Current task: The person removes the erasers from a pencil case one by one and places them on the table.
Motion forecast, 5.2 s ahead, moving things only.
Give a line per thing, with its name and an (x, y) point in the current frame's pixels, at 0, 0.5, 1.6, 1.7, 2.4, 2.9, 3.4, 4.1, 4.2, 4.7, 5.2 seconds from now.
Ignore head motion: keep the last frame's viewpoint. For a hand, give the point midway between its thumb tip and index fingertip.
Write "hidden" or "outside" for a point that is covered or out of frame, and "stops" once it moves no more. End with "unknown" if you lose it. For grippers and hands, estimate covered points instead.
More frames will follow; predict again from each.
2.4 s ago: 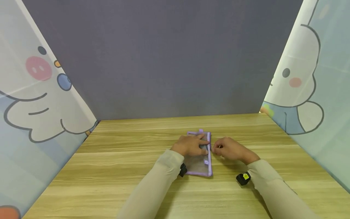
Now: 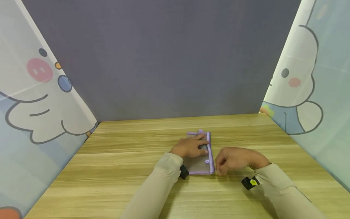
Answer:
right hand: (223, 178) (223, 178) (216, 166) (215, 166) (216, 162) (216, 161) (218, 160) (219, 155) stops

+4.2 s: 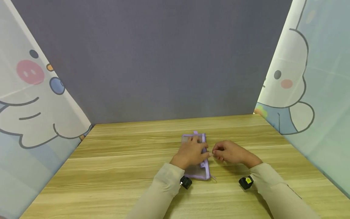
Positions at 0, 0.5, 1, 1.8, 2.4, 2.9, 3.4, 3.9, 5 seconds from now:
purple mesh pencil case: (196, 160) (195, 158) (195, 158) (189, 158) (193, 159) stops
left hand: (211, 153) (205, 150) (202, 146) (198, 146) (197, 147) (197, 147) (196, 147) (196, 147) (198, 149)
right hand: (215, 156) (215, 156) (215, 155) (212, 156) (212, 156) (209, 154) (208, 154) (206, 154) (203, 152)

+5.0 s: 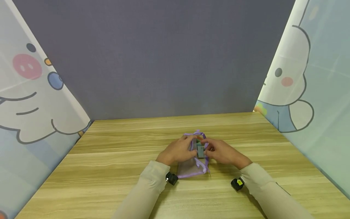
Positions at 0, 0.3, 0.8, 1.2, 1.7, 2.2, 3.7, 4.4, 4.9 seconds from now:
left hand: (198, 146) (197, 147) (194, 146) (192, 147) (190, 150) (190, 151) (192, 149) (193, 150) (193, 153)

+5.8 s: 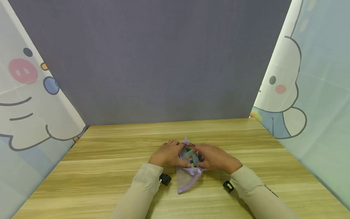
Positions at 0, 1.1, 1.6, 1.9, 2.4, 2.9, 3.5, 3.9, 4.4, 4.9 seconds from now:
gray-blue eraser: (195, 159) (195, 159) (194, 159) (194, 159) (194, 159) (194, 158) (194, 158) (196, 155) (199, 152) (200, 151)
right hand: (196, 163) (195, 162) (193, 163) (193, 163) (193, 163) (193, 162) (193, 161) (194, 158) (194, 155) (195, 155)

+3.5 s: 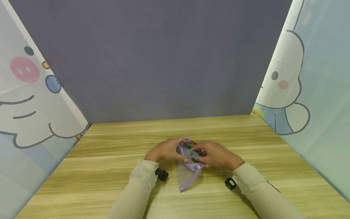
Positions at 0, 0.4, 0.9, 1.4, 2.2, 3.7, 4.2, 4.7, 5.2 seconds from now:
gray-blue eraser: (196, 155) (198, 152) (200, 149) (201, 148) (207, 141) (215, 135) (219, 135) (222, 134) (226, 135)
right hand: (194, 158) (196, 155) (196, 152) (197, 151) (205, 146) (214, 137) (219, 136) (222, 136) (226, 136)

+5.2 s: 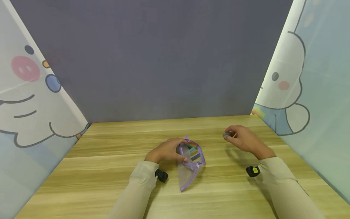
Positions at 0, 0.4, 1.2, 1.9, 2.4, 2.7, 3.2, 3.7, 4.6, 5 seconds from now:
gray-blue eraser: (226, 135) (231, 138) (236, 143) (236, 144) (236, 144) (235, 145) stops
right hand: (227, 137) (233, 141) (240, 145) (240, 145) (239, 145) (239, 146) (238, 147) (237, 147) (239, 144) (235, 143)

